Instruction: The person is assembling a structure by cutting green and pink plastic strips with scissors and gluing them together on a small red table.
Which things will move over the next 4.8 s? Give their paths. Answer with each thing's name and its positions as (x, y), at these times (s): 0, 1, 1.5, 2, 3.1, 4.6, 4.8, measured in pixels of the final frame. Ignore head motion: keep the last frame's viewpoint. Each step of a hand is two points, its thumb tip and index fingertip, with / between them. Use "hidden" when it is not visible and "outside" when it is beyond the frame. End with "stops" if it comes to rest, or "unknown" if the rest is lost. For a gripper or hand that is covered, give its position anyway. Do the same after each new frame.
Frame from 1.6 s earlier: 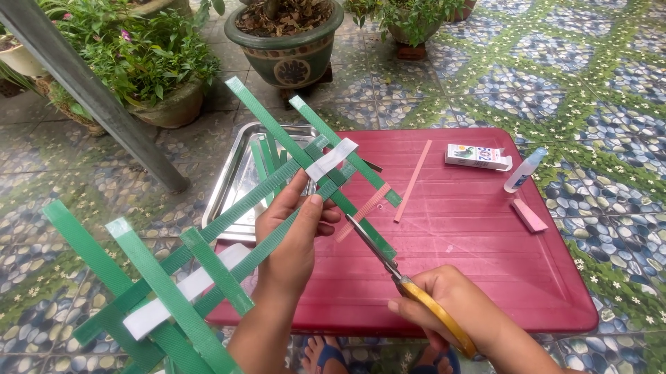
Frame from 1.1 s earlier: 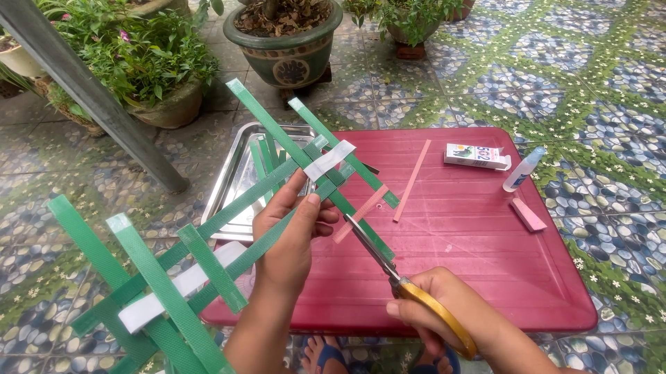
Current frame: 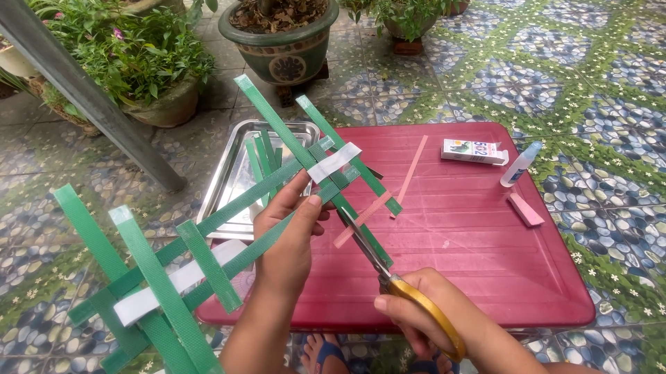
green woven strip frame: (235, 237) (237, 239) (237, 239) (239, 240) (239, 239) (228, 220) (233, 219)
gold-handled scissors: (392, 282) (394, 280) (394, 282) (394, 281) (393, 280) (467, 225) (469, 227)
left hand: (315, 200)/(304, 172) (315, 200)/(305, 173) (315, 201)/(307, 172) (318, 202)/(310, 173) (317, 201)/(308, 174) (294, 196)/(292, 169) (303, 202)/(303, 174)
right hand: (373, 301)/(415, 335) (383, 300)/(411, 319) (380, 305)/(412, 325) (380, 302)/(411, 325) (383, 302)/(405, 322) (469, 246)/(474, 257) (467, 247)/(489, 266)

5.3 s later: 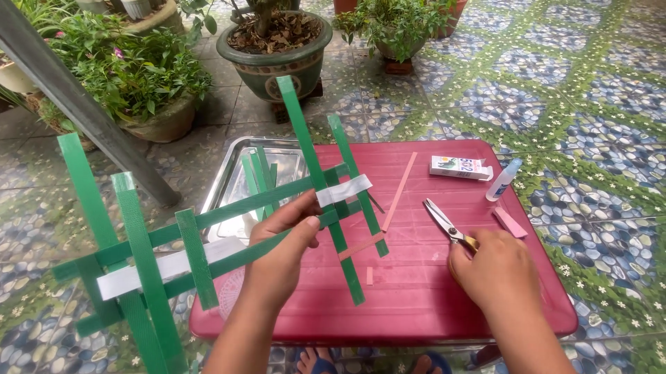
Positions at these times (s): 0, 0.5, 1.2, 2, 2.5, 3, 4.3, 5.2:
green woven strip frame: (227, 237) (402, 307) (398, 310) (391, 310) (391, 309) (393, 310) (246, 215) (272, 231)
left hand: (315, 222)/(314, 192) (353, 243)/(385, 223) (300, 207)/(304, 205) (322, 223)/(325, 211) (323, 221)/(325, 212) (333, 226)/(333, 199) (13, 220)/(14, 122) (129, 189)/(133, 130)
right hand: (459, 247)/(471, 251) (420, 251)/(382, 225) (406, 254)/(394, 241) (397, 259)/(385, 245) (398, 260)/(386, 247) (402, 256)/(387, 243) (365, 275)/(375, 276) (444, 227)/(449, 222)

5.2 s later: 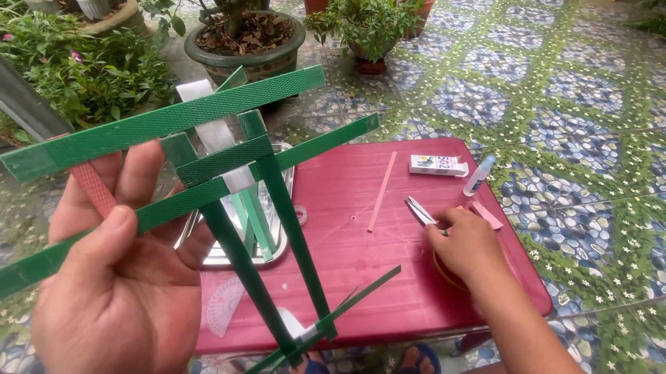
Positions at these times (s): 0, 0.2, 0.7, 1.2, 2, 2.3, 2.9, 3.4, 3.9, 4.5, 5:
green woven strip frame: (268, 244) (267, 246) (257, 249) (262, 251) (296, 209) (354, 106) (371, 169) (352, 211) (364, 215) (351, 211) (349, 212)
long pink strip: (382, 191) (382, 191) (387, 192) (360, 206) (637, 197) outside outside outside (577, 198) (458, 191) (447, 208)
left hand: (116, 213)/(114, 148) (112, 216)/(100, 148) (101, 219)/(100, 141) (105, 221)/(103, 144) (145, 168)/(154, 86) outside (339, 185)/(316, 183) (297, 272)/(289, 240) (352, 278)/(331, 255) (376, 279)/(363, 245) (371, 298)/(378, 293)
right hand: (429, 226)/(433, 221) (392, 234)/(397, 227) (374, 226)/(381, 229) (386, 232)/(391, 234) (487, 242)/(486, 233) (500, 237)/(500, 224) (496, 227)/(492, 216) (492, 236)/(488, 222) (471, 235)/(465, 232) (446, 241)/(438, 241) (439, 243)/(454, 247)

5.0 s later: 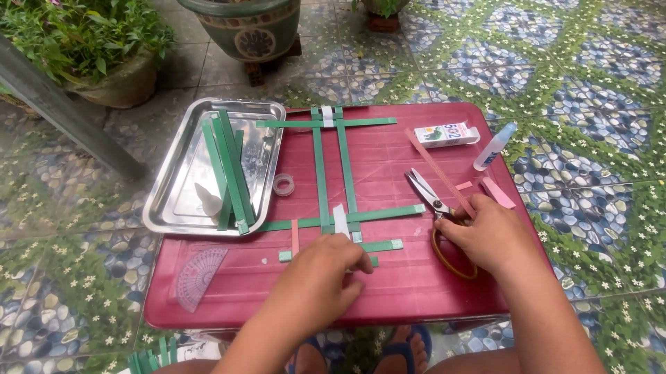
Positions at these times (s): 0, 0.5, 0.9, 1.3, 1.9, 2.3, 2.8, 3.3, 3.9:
long pink strip: (445, 180) (460, 178) (472, 177) (449, 157) (366, 214) (380, 290) (404, 303) (410, 307) (399, 308)
left hand: (355, 280)/(364, 275) (359, 305)/(373, 310) (365, 282)/(361, 228) (338, 287)/(344, 248) (338, 222)/(354, 223) (374, 263)/(370, 283) (383, 302)/(370, 320) (305, 228)/(314, 221) (398, 278)/(385, 249)
right hand: (439, 221)/(457, 226) (457, 237)/(460, 223) (461, 231)/(467, 223) (453, 205)/(456, 213) (383, 252)/(369, 253) (380, 254)/(373, 256) (389, 241)/(380, 246) (394, 254)/(390, 240) (386, 246)/(384, 225)

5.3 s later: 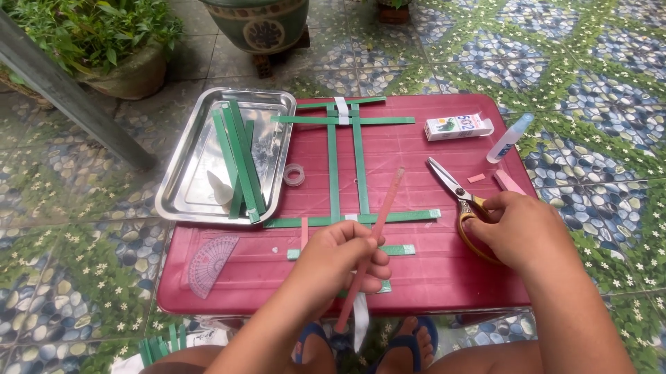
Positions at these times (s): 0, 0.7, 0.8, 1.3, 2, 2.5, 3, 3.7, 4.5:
gold-handled scissors: (468, 201) (470, 174) (459, 171) (417, 192) (463, 173) (457, 176) (430, 198) (439, 203) (458, 202)
long pink strip: (371, 246) (356, 223) (356, 222) (388, 249) (417, 223) (410, 227) (377, 198) (359, 166) (357, 175)
left hand: (374, 241)/(381, 245) (363, 228)/(367, 209) (360, 225)/(366, 213) (393, 252)/(395, 248) (388, 296)/(402, 263) (392, 270)/(398, 267) (364, 232)/(372, 234) (347, 215)/(354, 217) (350, 215)/(352, 222)
right hand: (468, 222)/(484, 210) (480, 205)/(472, 202) (445, 205)/(449, 208) (392, 235)/(402, 216) (420, 209)/(435, 193) (416, 215)/(427, 200) (419, 220)/(424, 227) (436, 220)/(449, 232) (464, 222)/(475, 234)

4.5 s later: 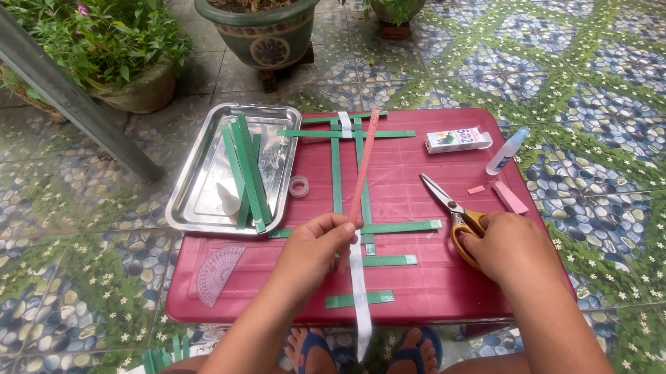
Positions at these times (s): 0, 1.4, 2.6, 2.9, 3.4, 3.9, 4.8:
long pink strip: (360, 187) (191, 146) (279, 151) (280, 153) (284, 157) (332, 174) (370, 195)
small white pointed glue bottle: (229, 201) hidden (287, 199) (287, 200) (291, 202) (330, 219) (379, 255)
left hand: (353, 225)/(355, 233) (232, 183)/(208, 175) (296, 212)/(286, 187) (297, 213)/(287, 187) (301, 215)/(292, 189) (341, 232)/(335, 204) (369, 230)/(374, 228)
right hand: (465, 233)/(476, 244) (456, 215)/(456, 212) (428, 249)/(419, 236) (425, 249)/(418, 235) (409, 259)/(414, 231) (398, 249)/(400, 224) (372, 272)/(366, 254)

